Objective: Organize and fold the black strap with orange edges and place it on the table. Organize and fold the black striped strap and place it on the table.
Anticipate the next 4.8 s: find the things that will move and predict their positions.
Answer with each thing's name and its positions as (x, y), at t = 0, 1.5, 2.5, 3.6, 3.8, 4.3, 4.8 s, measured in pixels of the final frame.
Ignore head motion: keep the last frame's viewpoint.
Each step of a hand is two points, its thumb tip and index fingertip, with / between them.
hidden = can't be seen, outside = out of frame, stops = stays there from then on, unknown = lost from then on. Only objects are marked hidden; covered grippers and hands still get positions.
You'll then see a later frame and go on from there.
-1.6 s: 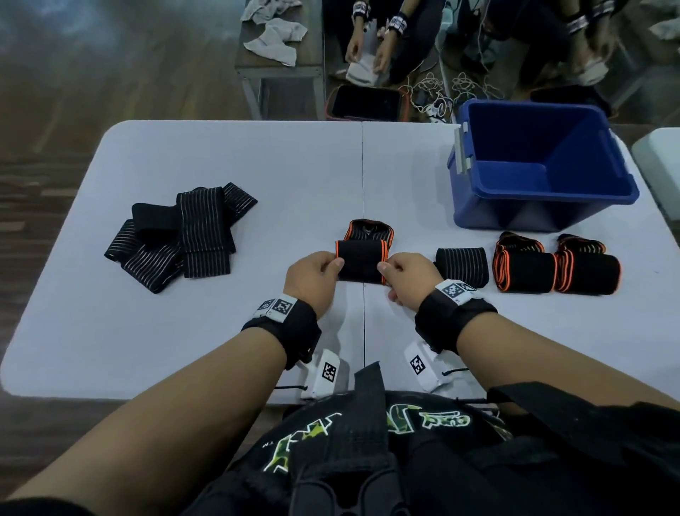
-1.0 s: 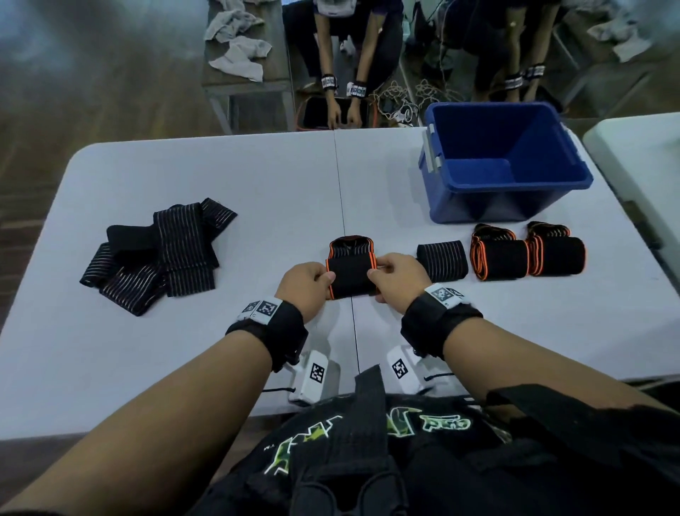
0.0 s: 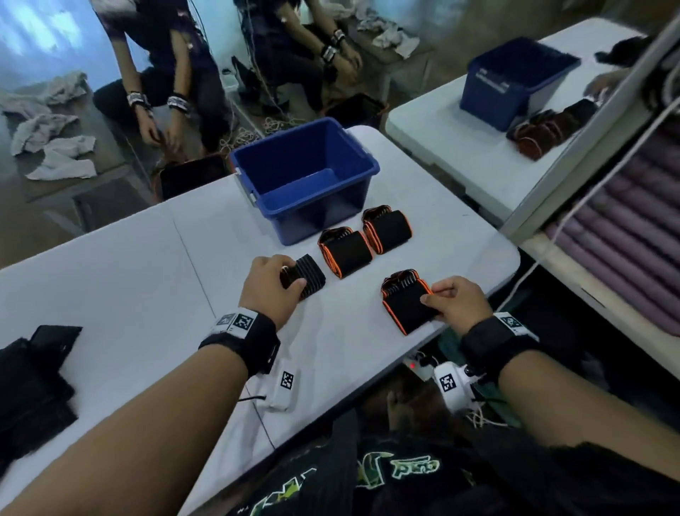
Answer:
black strap with orange edges: (408, 302) hidden hidden hidden (431, 263) stops
black striped strap: (30, 388) (30, 388) (36, 392) (92, 365) (107, 371) (109, 395) (109, 399)
left hand: (301, 279)/(292, 265) (148, 374)/(148, 377) (2, 499)/outside outside outside (1, 418)/outside outside
right hand: (421, 300)/(431, 293) (244, 277)/(246, 270) (45, 426)/(34, 405) (127, 326)/(120, 330) (142, 323)/(142, 333) (145, 332)/(140, 337) (140, 341)/(138, 343)

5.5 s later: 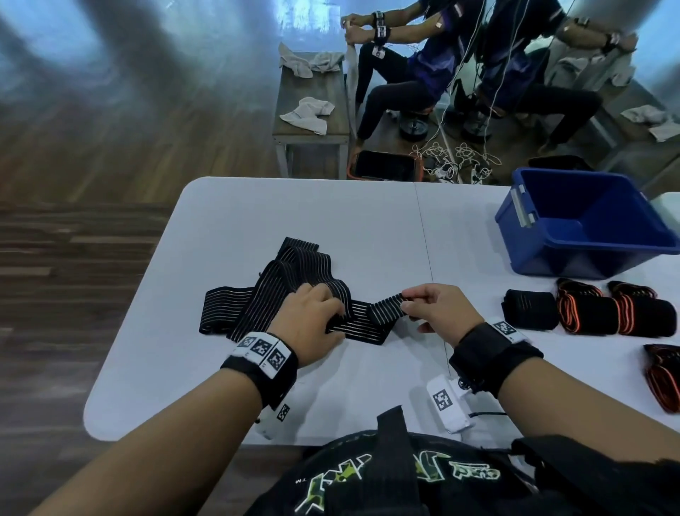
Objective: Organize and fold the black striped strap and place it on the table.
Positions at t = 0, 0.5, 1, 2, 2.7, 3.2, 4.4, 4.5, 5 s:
black striped strap: (361, 318) (384, 323) (433, 325) (459, 317) (433, 234) (437, 222) (428, 309) (426, 308) (435, 309)
left hand: (344, 332)/(341, 311) (329, 313)/(341, 302) (391, 315)/(413, 310) (418, 286)/(441, 282) (415, 149)/(441, 130) (408, 112)/(428, 71) (405, 224)/(398, 207) (402, 222)/(395, 205) (416, 317)/(414, 315)
right hand: (404, 305)/(403, 296) (429, 332)/(422, 317) (440, 311)/(448, 318) (454, 287)/(447, 287) (447, 180)/(465, 158) (415, 311)/(421, 275) (447, 392)/(455, 377) (445, 393)/(454, 376) (452, 415)/(449, 385)

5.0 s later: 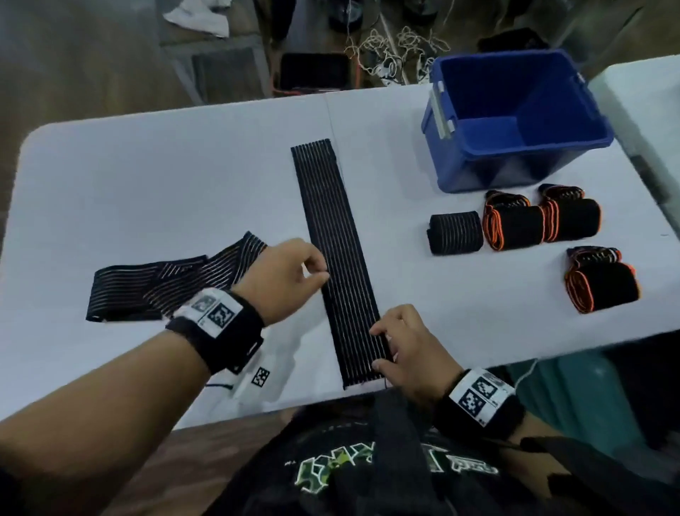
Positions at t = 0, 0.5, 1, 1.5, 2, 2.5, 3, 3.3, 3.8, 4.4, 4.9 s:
black striped strap: (340, 261) (341, 263) (343, 266) (340, 263) (339, 258) (341, 264) (339, 266) (339, 259) (344, 273) (347, 273) (351, 276)
left hand: (324, 270)/(321, 270) (348, 401)/(348, 354) (336, 347)/(329, 330) (337, 346)/(335, 335) (338, 346)/(338, 315) (328, 316)/(323, 315) (345, 352)/(331, 320) (330, 329)/(326, 314) (332, 313)/(315, 345) (347, 341)/(334, 312) (338, 316)/(331, 300)
right hand: (374, 361)/(370, 333) (380, 381)/(362, 339) (376, 340)/(373, 321) (369, 337)/(368, 325) (369, 339)/(365, 319) (368, 323)/(369, 312) (366, 345)/(363, 304) (366, 326)/(362, 324) (367, 309)/(385, 339) (357, 336)/(366, 308) (374, 308)/(388, 333)

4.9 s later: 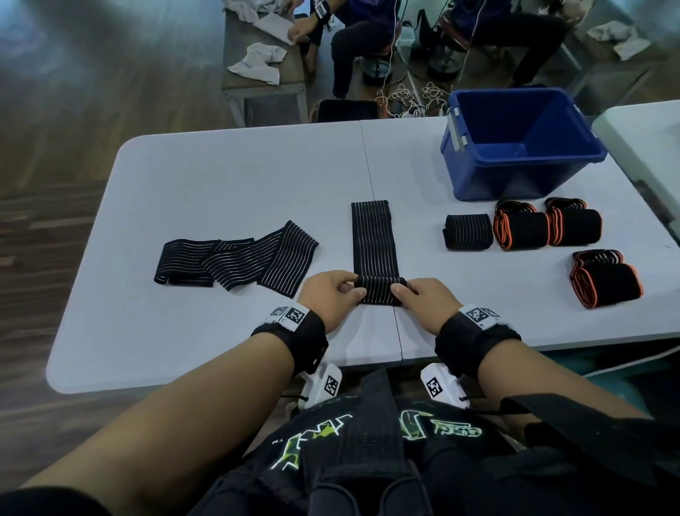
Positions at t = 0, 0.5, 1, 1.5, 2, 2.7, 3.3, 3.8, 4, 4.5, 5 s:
black striped strap: (375, 256) (380, 268) (381, 267) (382, 266) (386, 273) (387, 278) (401, 274) (496, 286) (528, 285) (533, 285) (544, 284)
left hand: (363, 289)/(357, 278) (364, 291)/(355, 285) (376, 320)/(365, 278) (371, 276)/(362, 296) (380, 293)/(366, 265) (373, 264)/(357, 290) (387, 260)/(382, 255) (481, 278)/(485, 267) (515, 286)/(515, 269) (507, 274)/(509, 266) (362, 260)/(364, 251)
right hand: (394, 284)/(406, 309) (390, 288)/(413, 315) (388, 301)/(394, 286) (401, 277)/(418, 299) (401, 272)/(416, 299) (400, 274)/(415, 292) (423, 275)/(424, 261) (530, 289)/(535, 287) (564, 294)/(572, 285) (571, 264)/(580, 259) (414, 251)/(416, 245)

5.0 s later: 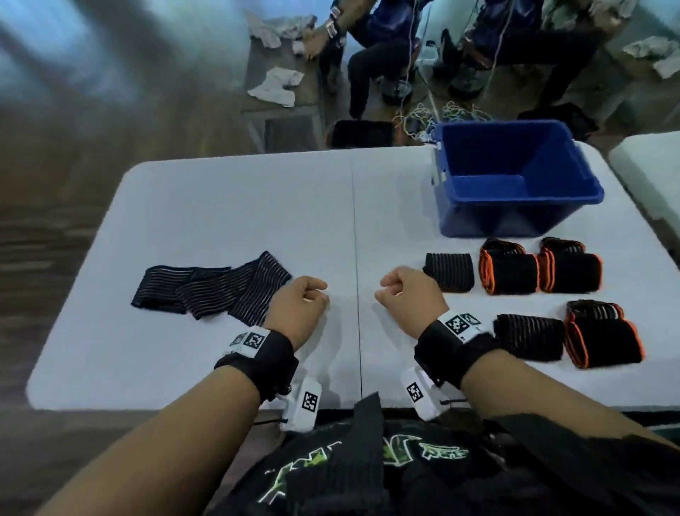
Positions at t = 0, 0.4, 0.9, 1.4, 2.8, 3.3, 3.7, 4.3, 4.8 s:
black striped strap: (215, 291) (220, 289) (220, 289) (229, 287) (259, 265) (256, 207) (281, 210) (274, 212) (281, 208)
left hand: (327, 298)/(330, 289) (257, 325)/(250, 315) (245, 320)/(255, 322) (171, 292)/(178, 278) (163, 233)/(167, 228) (164, 112)/(180, 95) (209, 103)/(220, 80) (208, 72)/(211, 54) (244, 114)/(236, 64)
right hand: (381, 292)/(384, 287) (310, 304)/(310, 300) (275, 333)/(267, 308) (273, 312)/(276, 299) (285, 211)/(288, 200) (243, 125)/(225, 114) (276, 123)/(261, 109) (277, 109)/(272, 97) (287, 89)/(279, 69)

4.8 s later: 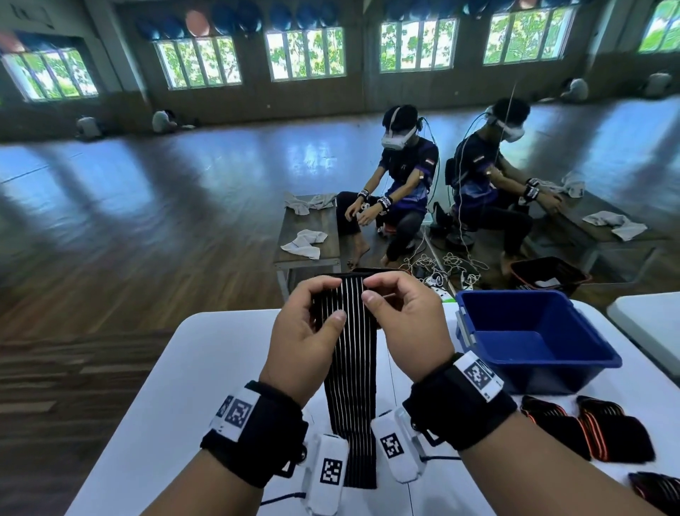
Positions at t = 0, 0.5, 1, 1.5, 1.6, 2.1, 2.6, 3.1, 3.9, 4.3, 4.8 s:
black striped strap: (351, 378) (345, 344) (364, 425) (386, 457) (386, 457) (385, 457) (385, 457) (384, 447) (384, 447) (384, 446) (384, 435)
left hand: (340, 313)/(341, 286) (329, 281)/(320, 250) (340, 315)/(339, 297) (373, 355)/(375, 346) (376, 355)/(377, 348) (374, 364)/(377, 356) outside outside outside outside (370, 501)/(366, 486)
right hand: (368, 295)/(366, 285) (354, 412)/(347, 377) outside/(376, 499) outside outside outside outside outside outside outside (409, 504)/(412, 497)

